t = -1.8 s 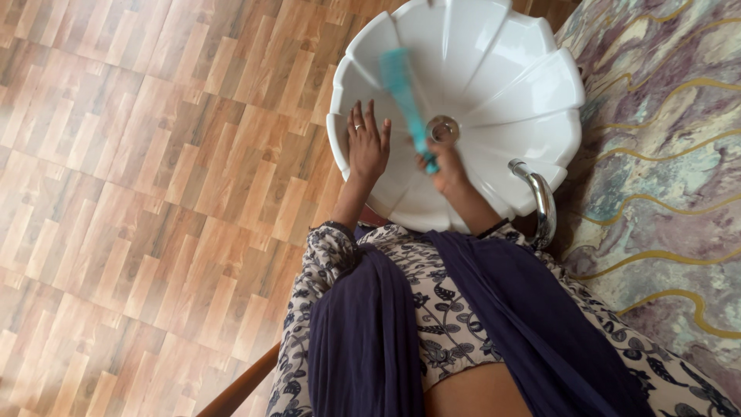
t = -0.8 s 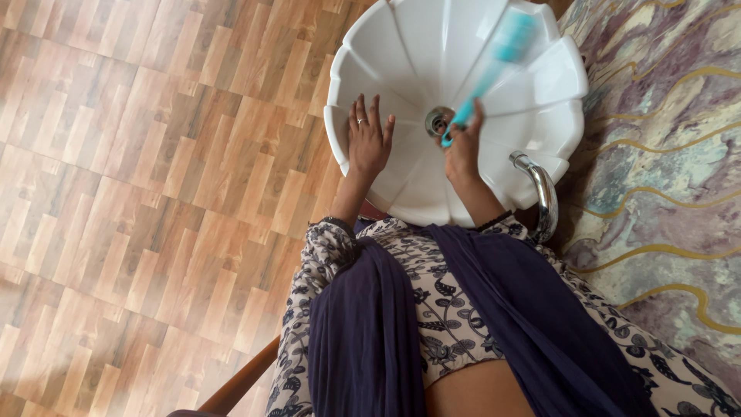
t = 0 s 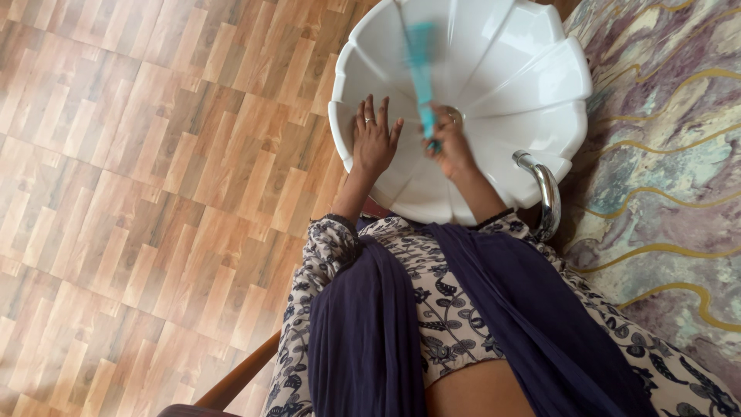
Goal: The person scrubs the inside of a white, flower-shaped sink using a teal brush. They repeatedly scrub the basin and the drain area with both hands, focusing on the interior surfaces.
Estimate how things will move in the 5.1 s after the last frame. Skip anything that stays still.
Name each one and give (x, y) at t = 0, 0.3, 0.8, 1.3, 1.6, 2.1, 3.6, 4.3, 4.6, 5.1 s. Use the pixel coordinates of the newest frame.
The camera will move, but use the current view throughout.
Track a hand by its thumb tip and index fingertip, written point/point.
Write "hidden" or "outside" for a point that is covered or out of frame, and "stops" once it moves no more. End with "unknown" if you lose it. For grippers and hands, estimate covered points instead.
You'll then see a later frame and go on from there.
teal scrub brush: (424, 87) (411, 95) (408, 107) (395, 110) (472, 100) (395, 119) (430, 152) (429, 133) (423, 181) (415, 172)
left hand: (400, 120)/(384, 97) (399, 121)/(382, 96) (402, 134)/(387, 93) (395, 137)/(389, 91) (402, 144)/(391, 94) (394, 136)/(397, 106) (431, 176)/(437, 164) (424, 165)/(428, 148) (424, 201)/(430, 188) (420, 195)/(428, 183)
right hand: (431, 129)/(427, 103) (425, 128)/(421, 108) (417, 145)/(415, 117) (412, 150)/(403, 123) (440, 134)/(457, 118) (409, 146)/(404, 125) (409, 184)/(421, 184) (397, 174)/(412, 169) (434, 205)/(450, 202) (402, 206)/(415, 205)

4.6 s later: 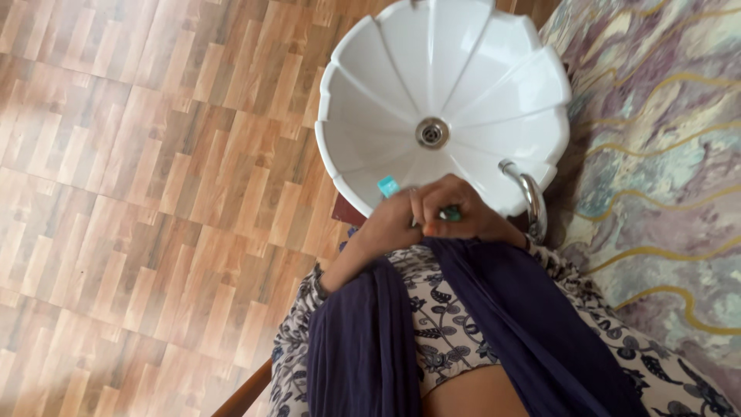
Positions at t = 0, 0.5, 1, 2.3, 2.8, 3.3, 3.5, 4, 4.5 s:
teal scrub brush: (415, 199) (407, 190) (416, 173) (429, 208) (408, 178) (417, 168) (405, 218) (403, 216) (403, 193)
left hand: (417, 218)/(424, 204) (415, 211)/(422, 198) (420, 195)/(426, 184) (400, 168)/(398, 150) (399, 168)/(397, 149) (399, 164)/(397, 149) stops
right hand: (424, 226)/(440, 223) (394, 227)/(407, 224) (384, 216)/(393, 214) (391, 230)/(392, 219) (396, 205)/(406, 207) (380, 233)/(390, 220) (402, 267)/(410, 251) (397, 265)/(402, 248) (389, 259)/(396, 241)

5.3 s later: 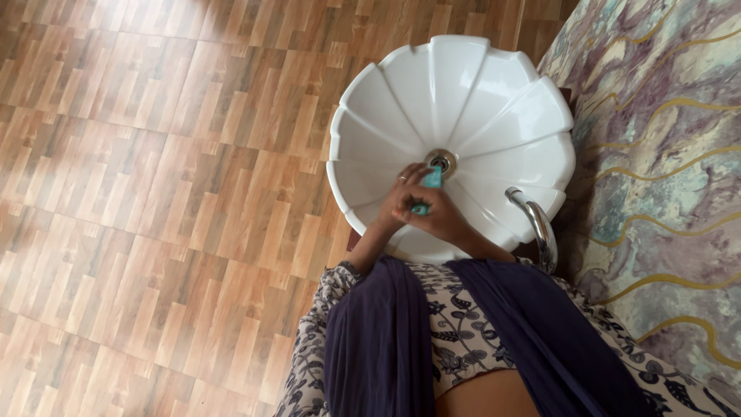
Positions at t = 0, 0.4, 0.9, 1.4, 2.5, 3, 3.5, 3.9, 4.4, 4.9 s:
teal scrub brush: (427, 190) (434, 183) (427, 182) (428, 172) (421, 183) (425, 180) (423, 188) (421, 199) (427, 183) (431, 197)
left hand: (427, 200)/(430, 173) (428, 207)/(434, 184) (419, 216)/(423, 196) (421, 211)/(426, 192) (418, 214)/(422, 194) (423, 210)/(426, 195) (425, 214)/(422, 192) (423, 216)/(427, 199) stops
right hand: (397, 216)/(404, 213) (411, 196)/(410, 194) (406, 201)/(397, 194) (399, 202)/(396, 184) (394, 204)/(393, 188) (401, 201)/(398, 185) (402, 206)/(402, 184) (413, 208)/(405, 190) (404, 202)/(404, 192) (418, 196)/(416, 191)

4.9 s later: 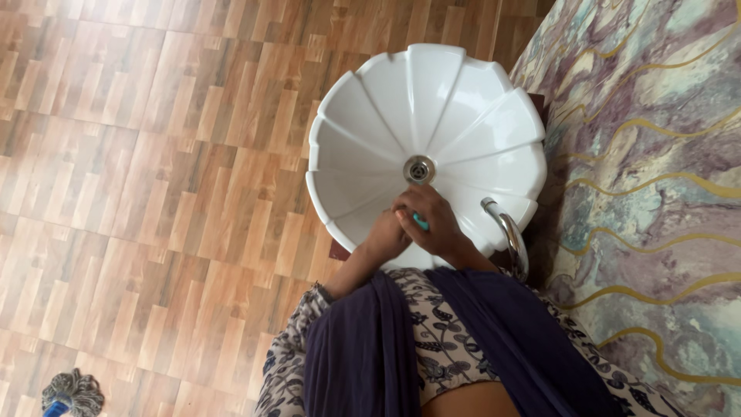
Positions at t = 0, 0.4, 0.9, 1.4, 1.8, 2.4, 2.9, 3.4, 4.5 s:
teal scrub brush: (415, 208) (415, 206) (415, 203) (407, 184) (403, 184) (402, 206) (393, 192) (398, 185) (399, 206)
left hand: (412, 222)/(416, 212) (411, 220)/(414, 208) (410, 222)/(413, 213) (404, 214)/(407, 205) (401, 216)/(403, 205) (399, 224)/(398, 216) (393, 214)/(395, 212) (394, 213)/(393, 208) (395, 207)/(393, 208)
right hand: (401, 211)/(399, 206) (401, 209)/(399, 204) (397, 210)/(391, 204) (384, 208)/(381, 200) (376, 212)/(375, 193) (385, 213)/(383, 200) (372, 203)/(372, 193) (367, 201)/(370, 192) (384, 198)/(381, 191)

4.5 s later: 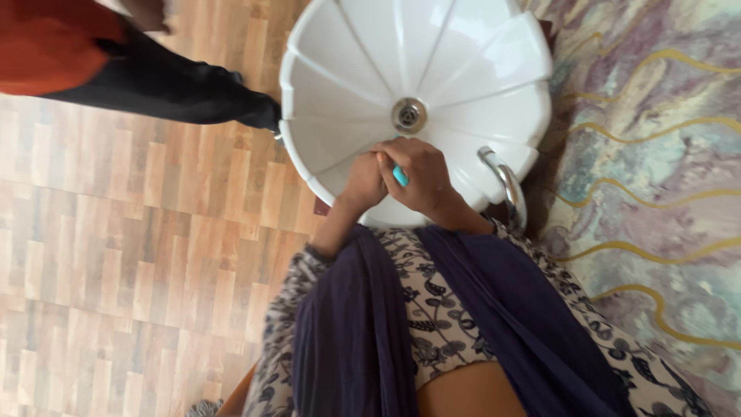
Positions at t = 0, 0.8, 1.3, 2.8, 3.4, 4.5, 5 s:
teal scrub brush: (396, 166) (373, 137) (434, 126) (404, 201) (399, 208) (400, 229) (398, 231)
left hand: (392, 166)/(389, 167) (386, 173)/(393, 144) (355, 175)/(359, 132) (375, 205)/(405, 183) (380, 230)/(385, 230) (383, 243)/(391, 233) (385, 245)/(391, 237)
right hand: (380, 158)/(375, 150) (375, 173)/(373, 151) (410, 164)/(417, 145) (387, 219)/(406, 214) (334, 231)/(351, 222) (366, 251)/(368, 242) (366, 250)/(368, 242)

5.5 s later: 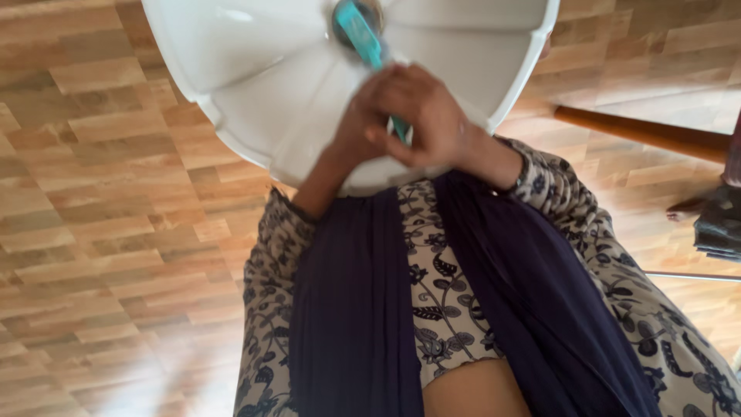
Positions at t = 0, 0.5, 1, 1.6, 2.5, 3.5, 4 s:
teal scrub brush: (377, 70) (376, 102) (363, 140) (350, 95) (279, 135) (314, 149) (314, 136)
left hand: (412, 126)/(409, 87) (411, 140)/(418, 122) (412, 120)/(409, 91) (412, 82)/(403, 64) (373, 104)/(358, 90) stops
right hand: (374, 131)/(368, 104) (375, 160)/(355, 129) (373, 193)/(345, 181) (337, 176)/(332, 176) (307, 207)/(295, 193) (335, 255)/(296, 233) (339, 226)/(305, 218)

